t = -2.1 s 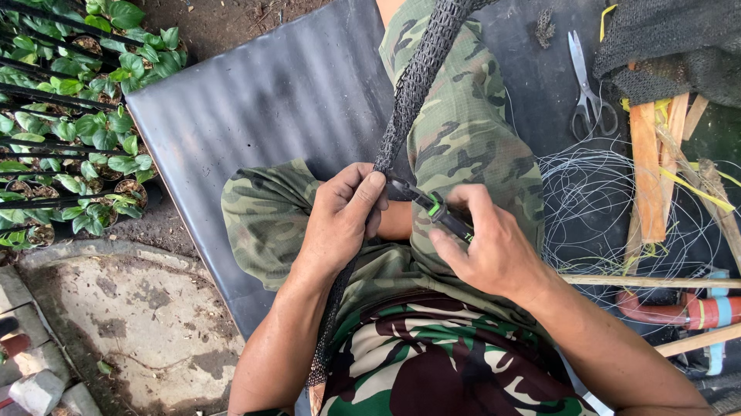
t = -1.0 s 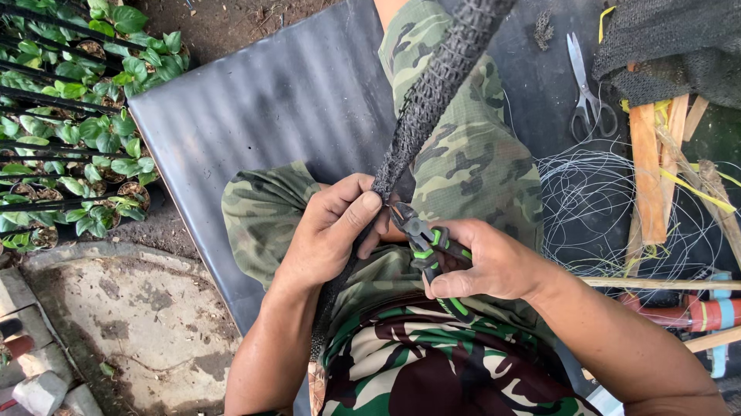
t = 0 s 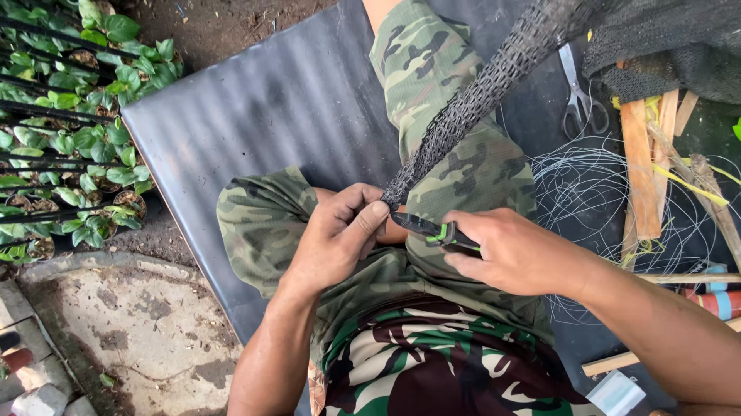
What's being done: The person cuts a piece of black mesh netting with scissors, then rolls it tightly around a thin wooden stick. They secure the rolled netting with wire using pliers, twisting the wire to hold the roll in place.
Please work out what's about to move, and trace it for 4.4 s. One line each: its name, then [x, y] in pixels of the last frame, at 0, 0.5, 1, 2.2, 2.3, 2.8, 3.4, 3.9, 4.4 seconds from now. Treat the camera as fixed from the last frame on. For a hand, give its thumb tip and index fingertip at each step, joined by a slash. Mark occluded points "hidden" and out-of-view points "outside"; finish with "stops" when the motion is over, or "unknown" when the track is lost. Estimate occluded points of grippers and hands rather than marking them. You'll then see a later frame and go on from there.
wooden stick wrapped in black mesh: [397, 190] [392, 178] [388, 174] [372, 178] [373, 177] [368, 173] [361, 174] [355, 177] [338, 172]
green and black pliers: [442, 233] [443, 221] [442, 209] [428, 221] [429, 213] [420, 199] [428, 204] [502, 82] [567, 122]
left hand: [383, 203]/[392, 205] [380, 192]/[388, 195] [379, 190]/[388, 191] [359, 181]/[379, 167] [360, 179]/[381, 160] [355, 175]/[377, 156] [350, 176]/[373, 160] [356, 193]/[365, 189] [334, 185]/[342, 176]
right hand: [452, 261]/[446, 230] [439, 243]/[467, 218] [440, 223]/[456, 210] [436, 240]/[440, 214] [435, 229]/[446, 208] [422, 213]/[437, 195] [413, 206]/[435, 197] [488, 111]/[509, 111] [472, 294]/[460, 279]

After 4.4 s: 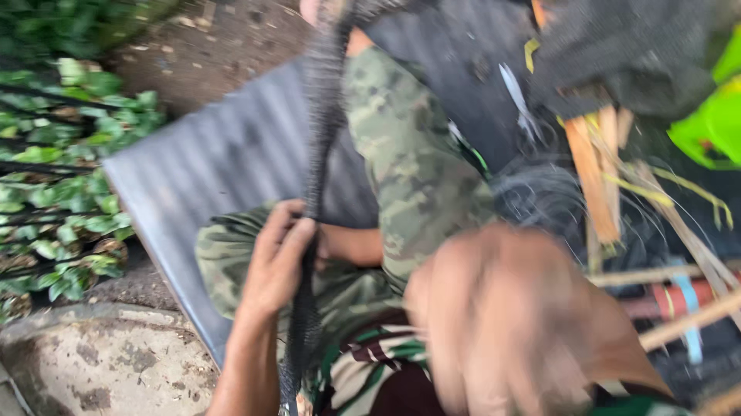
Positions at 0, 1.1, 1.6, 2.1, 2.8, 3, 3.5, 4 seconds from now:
wooden stick wrapped in black mesh: [313, 208] [326, 258] [324, 256] [328, 262] [343, 267] [352, 257] [382, 239] [378, 259]
left hand: [309, 220]/[317, 211] [320, 272]/[317, 256] [316, 273]/[324, 266] [324, 276]/[321, 261] [345, 276]/[333, 256] [340, 222]/[339, 210] [420, 202]/[410, 184] [426, 157]/[449, 178]
right hand: [434, 311]/[425, 299] [416, 80]/[433, 71] [420, 144]/[425, 124] [439, 112]/[450, 98] [458, 103]/[474, 93] [468, 114]/[477, 100] [468, 130]/[477, 116] [473, 138]/[487, 121]

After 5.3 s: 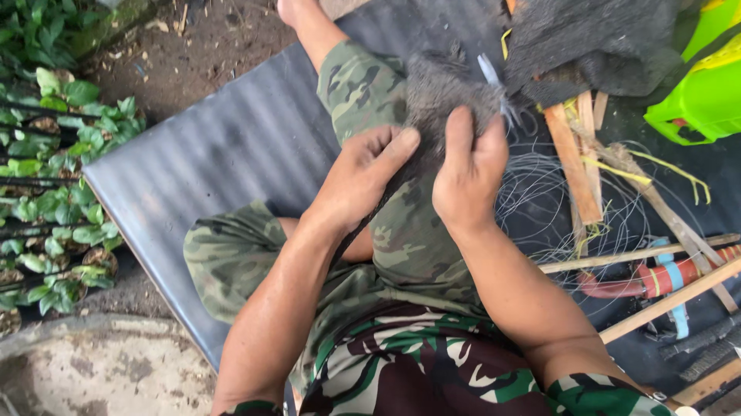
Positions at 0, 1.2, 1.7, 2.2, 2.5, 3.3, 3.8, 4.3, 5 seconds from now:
wooden stick wrapped in black mesh: [345, 243] [332, 256] [334, 241] [323, 242] [323, 242] [327, 241] [335, 259] [359, 235] [343, 258]
left hand: [412, 136]/[416, 155] [422, 124]/[384, 137] [406, 105]/[383, 121] [351, 91]/[359, 113] [360, 91]/[363, 113] [355, 101]/[374, 106] [356, 126]/[389, 128] [354, 131]/[386, 124] [380, 128]/[406, 135]
right hand: [458, 115]/[450, 110] [442, 89]/[431, 109] [408, 127]/[386, 124] [380, 127]/[387, 135] [394, 124]/[396, 140] [393, 130]/[397, 144] [405, 145]/[394, 109] [409, 121]/[407, 83] [433, 124]/[422, 100]

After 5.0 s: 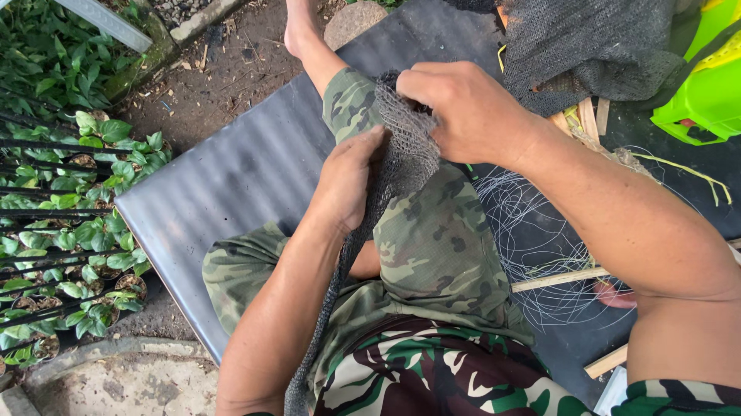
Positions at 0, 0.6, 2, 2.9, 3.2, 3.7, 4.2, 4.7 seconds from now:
wooden stick wrapped in black mesh: [346, 257] [344, 248] [335, 244] [335, 242] [326, 243] [317, 248] [301, 250] [177, 249]
left hand: [376, 130]/[401, 135] [403, 142]/[417, 143] [397, 93]/[380, 119] [387, 102]/[373, 127] [373, 130]/[374, 160] [364, 142]/[360, 168] [377, 147]/[357, 167] [369, 221]/[347, 218]
right hand: [425, 121]/[412, 98] [403, 140]/[414, 108] [415, 65]/[404, 69] [430, 63]/[415, 91] [402, 79]/[400, 73] [406, 75]/[424, 72] [381, 120]/[385, 127] [375, 219]/[360, 174]

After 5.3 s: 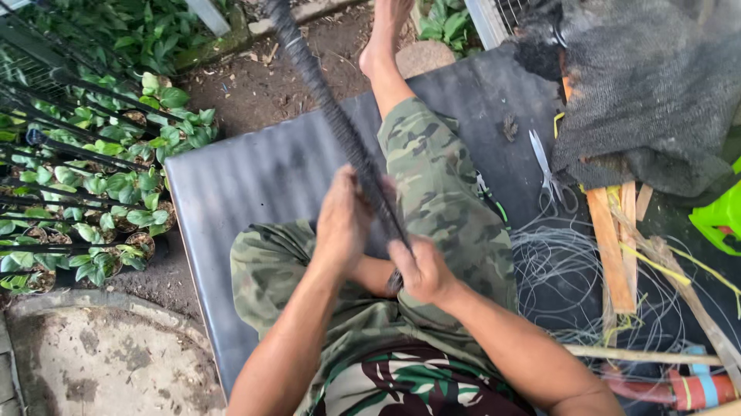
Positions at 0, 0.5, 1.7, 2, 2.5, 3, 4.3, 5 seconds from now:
wooden stick wrapped in black mesh: [345, 133] [334, 120] [426, 129] [427, 125] [465, 125] [447, 122] [462, 127] [373, 142]
left hand: [343, 173]/[361, 179] [375, 173]/[376, 203] [411, 233]/[402, 244] [409, 232]/[404, 240] [403, 252]/[399, 279] [407, 249]/[406, 273] [422, 234]/[402, 234] [393, 257]/[395, 231]
right hand: [396, 249]/[397, 262] [393, 232]/[380, 253] [402, 142]/[416, 184] [402, 137]/[414, 179] [443, 121]/[440, 175] [439, 124]/[430, 169] [439, 121]/[443, 161] [404, 204]/[412, 207]

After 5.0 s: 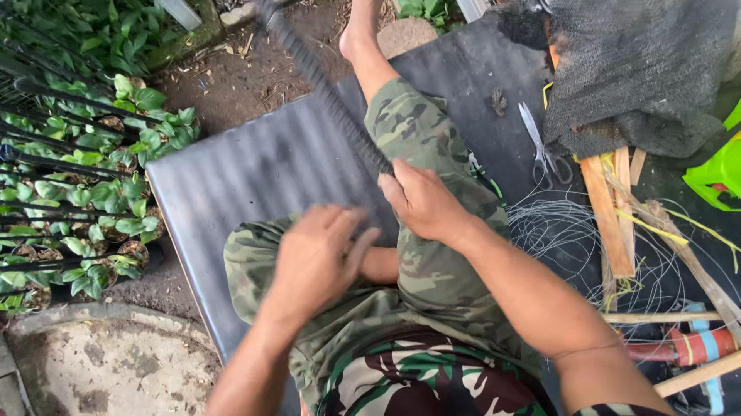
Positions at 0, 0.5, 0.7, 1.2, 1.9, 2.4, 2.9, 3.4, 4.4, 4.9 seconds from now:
wooden stick wrapped in black mesh: [342, 116] [224, 259] [223, 277] [287, 290] [291, 290] [324, 297] [322, 300] [342, 287] [430, 215] [431, 209]
loose coil of thin wire: [565, 252] [565, 252] [565, 252] [565, 252] [565, 252] [565, 252] [544, 244] [569, 242] [564, 230] [570, 227]
left hand: [371, 241]/[371, 214] [360, 239]/[339, 233] [376, 241]/[361, 234] [375, 221]/[384, 248] [390, 226]/[395, 214] [378, 250]/[375, 274] [350, 229]/[360, 245] [372, 192]/[383, 202] [443, 197]/[439, 192] [442, 198]/[433, 186]
right hand: [380, 182]/[389, 184] [380, 228]/[394, 218] [383, 230]/[390, 227] [383, 220]/[381, 218] [433, 198]/[423, 175] [395, 248]/[382, 240] [506, 157]/[519, 151] [488, 184]/[483, 175] [448, 201]/[442, 197] [451, 196]/[456, 190]

